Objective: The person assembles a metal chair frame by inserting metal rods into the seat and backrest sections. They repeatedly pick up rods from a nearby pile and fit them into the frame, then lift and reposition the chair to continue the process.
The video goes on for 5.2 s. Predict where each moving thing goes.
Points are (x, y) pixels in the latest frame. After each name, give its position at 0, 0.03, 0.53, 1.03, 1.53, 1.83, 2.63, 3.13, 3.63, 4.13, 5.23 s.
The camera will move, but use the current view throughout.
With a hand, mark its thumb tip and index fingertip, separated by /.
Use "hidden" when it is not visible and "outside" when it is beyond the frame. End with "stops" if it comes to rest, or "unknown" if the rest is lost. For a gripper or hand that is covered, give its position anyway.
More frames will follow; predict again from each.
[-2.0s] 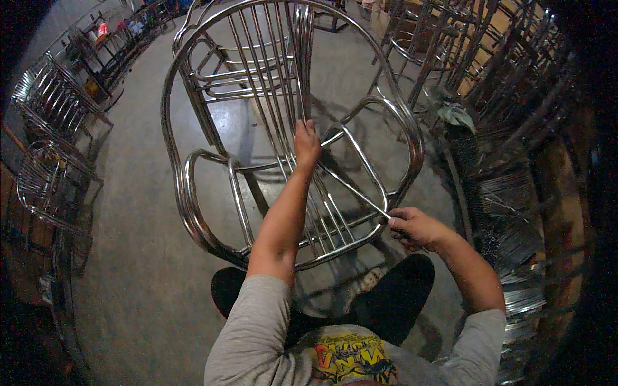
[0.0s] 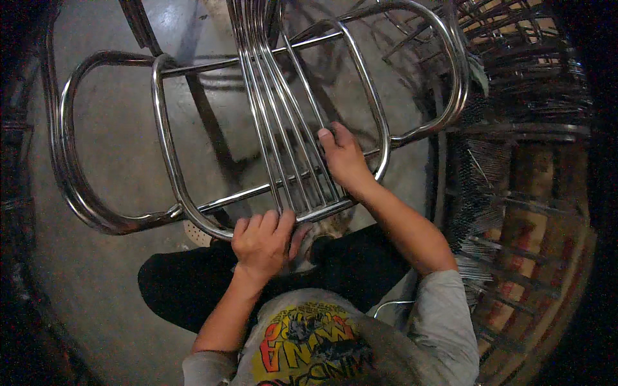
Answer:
chrome tubular chair frame: (257, 56) (257, 56) (254, 59) (257, 52) (265, 53) (264, 49) (264, 43) (270, 52) stops
bent chrome rod: (288, 44) (288, 45) (295, 42) (274, 50) (289, 54) (298, 49) stops
bent chrome rod: hidden hidden hidden hidden hidden hidden hidden hidden (294, 240) (212, 88) (241, 56)
left hand: (302, 227)/(286, 213) (301, 226)/(286, 213) (304, 233)/(289, 222) (294, 222)/(278, 208) (292, 213)/(274, 191) (280, 208)/(266, 182) (275, 205)/(261, 183) (298, 205)/(270, 172) (206, 14)/(202, 7) outside (254, 119)/(245, 126)
right hand: (323, 130)/(332, 127) (323, 129)/(333, 126) (328, 148)/(335, 145) (315, 151)/(322, 147) (316, 149)/(325, 131) (431, 177)/(438, 164) (495, 205)/(497, 206) (561, 291)/(561, 279) (466, 334)/(466, 317) (339, 247)/(323, 240) (263, 184)/(262, 175)

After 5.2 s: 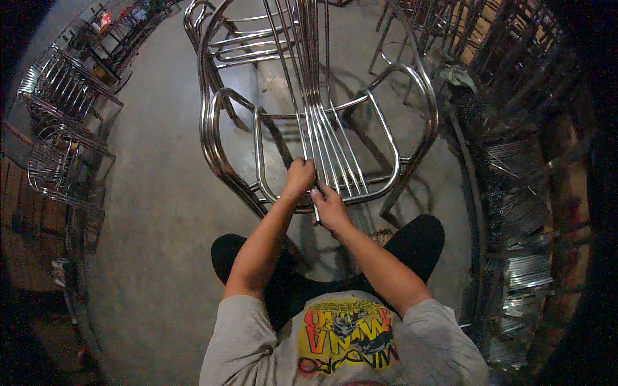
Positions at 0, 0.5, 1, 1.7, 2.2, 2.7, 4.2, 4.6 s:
left hand: (310, 157)/(304, 165) (309, 149)/(309, 157) (304, 146)/(302, 154) (306, 146)/(302, 152) (307, 152)/(303, 158) (305, 163)/(297, 166) (299, 149)/(291, 149) (292, 155)/(287, 151)
right hand: (314, 192)/(315, 191) (325, 195)/(319, 200) (325, 202)/(316, 203) (327, 205)/(315, 202) (328, 207)/(318, 201) (327, 209)/(316, 211) (488, 312)/(493, 312) (487, 310)/(491, 310)

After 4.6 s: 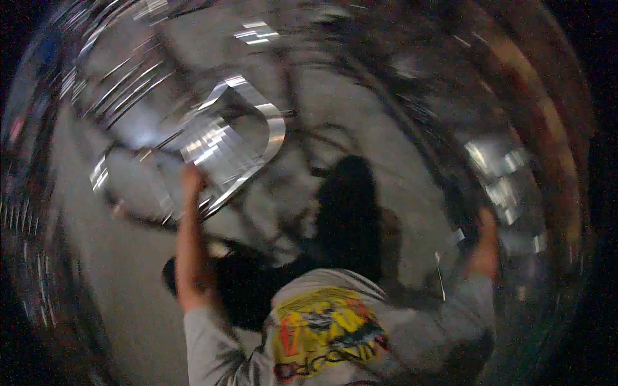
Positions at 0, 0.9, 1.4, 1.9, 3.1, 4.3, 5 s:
bent chrome rod: hidden (413, 158) (223, 114) (210, 101) (192, 115) (202, 111) (211, 97)
left hand: (200, 167)/(195, 166) (229, 86)/(211, 73) (217, 82)/(204, 69) (204, 89)/(198, 85) (173, 80)/(175, 84) (191, 54)/(172, 53) (192, 52)/(189, 53)
right hand: (473, 198)/(478, 196) (418, 182)/(423, 165) (330, 171)/(334, 168) (309, 144)/(312, 144) (288, 163)/(282, 141) (303, 163)/(308, 165) (291, 140)/(296, 148)

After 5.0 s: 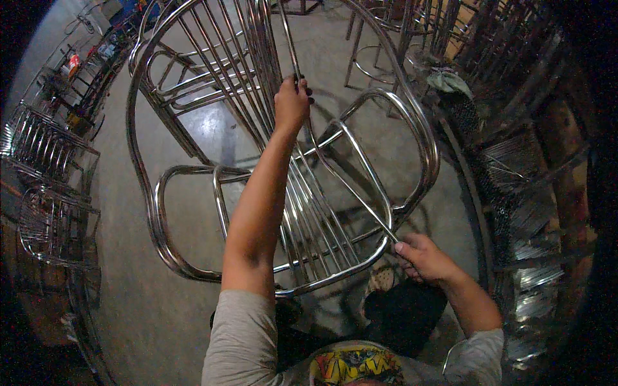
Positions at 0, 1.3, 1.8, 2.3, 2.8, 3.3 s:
bent chrome rod: (320, 156) (311, 180) (314, 167) (320, 157) (317, 148) (308, 142)
left hand: (306, 80)/(300, 78) (306, 176)/(285, 156) (304, 87)/(298, 91) (305, 75)/(299, 81) (324, 206)/(317, 189) (342, 272)/(340, 238)
right hand: (395, 247)/(392, 250) (382, 255)/(381, 256) (397, 253)/(396, 252) (393, 242)/(389, 238) (366, 232)/(368, 228) (350, 201)/(361, 197)

